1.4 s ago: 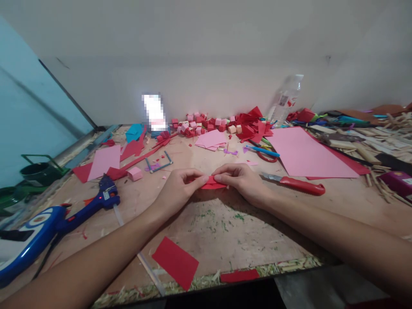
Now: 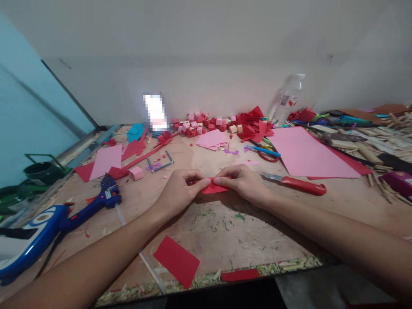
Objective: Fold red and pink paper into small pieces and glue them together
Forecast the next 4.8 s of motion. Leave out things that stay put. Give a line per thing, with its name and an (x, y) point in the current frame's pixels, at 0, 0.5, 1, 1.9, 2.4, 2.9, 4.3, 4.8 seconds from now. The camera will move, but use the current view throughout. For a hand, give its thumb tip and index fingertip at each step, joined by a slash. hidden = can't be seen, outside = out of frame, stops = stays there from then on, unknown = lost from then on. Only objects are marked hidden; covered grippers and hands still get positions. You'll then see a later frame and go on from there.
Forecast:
small folded red paper: (212, 187) (211, 186) (214, 183) (209, 178) (211, 176) (213, 178) (222, 186) (221, 189)
left hand: (211, 180)/(210, 190) (209, 178)/(210, 188) (209, 179)/(213, 181) (214, 182)/(206, 183) (206, 175)/(203, 178) (208, 175)/(203, 175) (214, 182)/(214, 181) (215, 181)/(213, 186)
right hand: (212, 180)/(213, 186) (212, 180)/(213, 186) (214, 173)/(215, 179) (212, 180)/(211, 185) (215, 173)/(215, 178) (216, 174)/(214, 176) (213, 177)/(214, 182) (213, 180)/(212, 184)

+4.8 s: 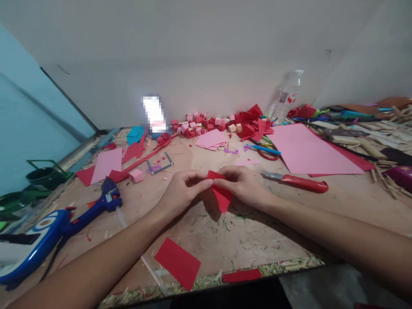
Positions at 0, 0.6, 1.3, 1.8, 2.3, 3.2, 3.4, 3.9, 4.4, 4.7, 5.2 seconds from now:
small folded red paper: (220, 190) (212, 187) (217, 190) (218, 191) (220, 191) (217, 187) (217, 190) (216, 194) (215, 193) stops
left hand: (214, 182)/(213, 186) (208, 178)/(209, 184) (212, 183)/(215, 183) (213, 184)/(216, 182) (215, 184)/(216, 183) (208, 178)/(213, 185) stops

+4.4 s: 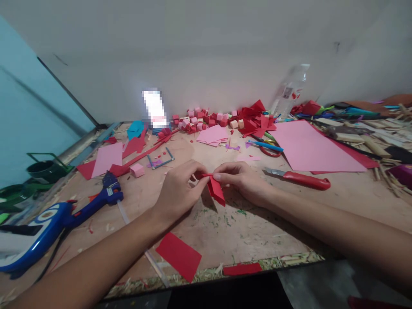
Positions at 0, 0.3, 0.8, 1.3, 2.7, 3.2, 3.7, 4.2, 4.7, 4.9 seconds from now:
left hand: (207, 177)/(207, 180) (210, 178)/(209, 180) (209, 176)/(210, 179) (210, 177)/(211, 182) (212, 174)/(210, 175) (214, 181)/(210, 179) (209, 180)/(211, 183) (213, 184)/(218, 183) (209, 178)/(216, 181) (207, 176)/(214, 177)

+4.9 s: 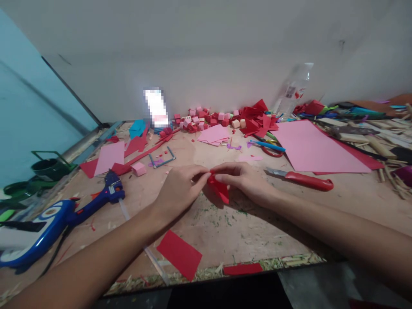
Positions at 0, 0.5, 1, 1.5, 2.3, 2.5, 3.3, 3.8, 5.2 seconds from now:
left hand: (208, 175)/(215, 176) (211, 178)/(218, 181) (209, 180)/(216, 186) (209, 181)/(214, 182) (210, 181)/(215, 183) (210, 180)/(214, 185) (212, 178)/(215, 181) (207, 179)/(208, 185) (208, 175)/(211, 187)
right hand: (215, 178)/(209, 177) (216, 179)/(212, 184) (214, 180)/(210, 183) (215, 178)/(210, 182) (216, 179)/(209, 181) (218, 179)/(209, 181) (215, 179)/(215, 179) (212, 184)/(207, 182) (210, 187)/(203, 180)

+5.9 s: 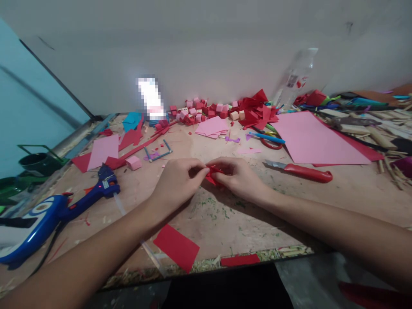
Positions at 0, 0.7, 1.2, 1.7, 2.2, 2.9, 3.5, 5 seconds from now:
small folded red paper: (214, 177) (212, 180) (211, 182) (209, 170) (215, 158) (206, 161) (210, 161) (211, 165)
left hand: (207, 170)/(211, 177) (203, 171)/(208, 175) (204, 172)/(210, 176) (213, 167)/(204, 174) (210, 165)/(208, 173) (204, 165)/(204, 172) (209, 168)/(210, 169) (213, 172)/(208, 172)
right hand: (212, 176)/(202, 172) (211, 168)/(208, 172) (211, 173)/(208, 173) (208, 180)/(204, 168) (209, 173)/(205, 169) (208, 171)/(214, 166) (212, 168)/(213, 166) (212, 166)/(213, 168)

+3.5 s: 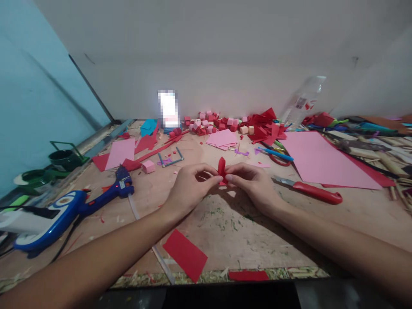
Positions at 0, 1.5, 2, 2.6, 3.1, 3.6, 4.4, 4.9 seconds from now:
small folded red paper: (222, 172) (223, 176) (220, 181) (221, 184) (217, 184) (219, 181) (230, 178) (229, 181)
left hand: (222, 178)/(222, 179) (225, 182)/(220, 182) (219, 177)/(220, 168) (220, 181)/(223, 176) (217, 177)/(220, 177) (215, 182)/(221, 180) (230, 192)/(229, 174) (225, 183)/(228, 179)
right hand: (224, 178)/(225, 176) (224, 177)/(225, 178) (225, 176)/(224, 178) (223, 181)/(224, 181) (221, 181)/(218, 179) (219, 185)/(213, 185) (222, 178)/(228, 189) (222, 181)/(224, 188)

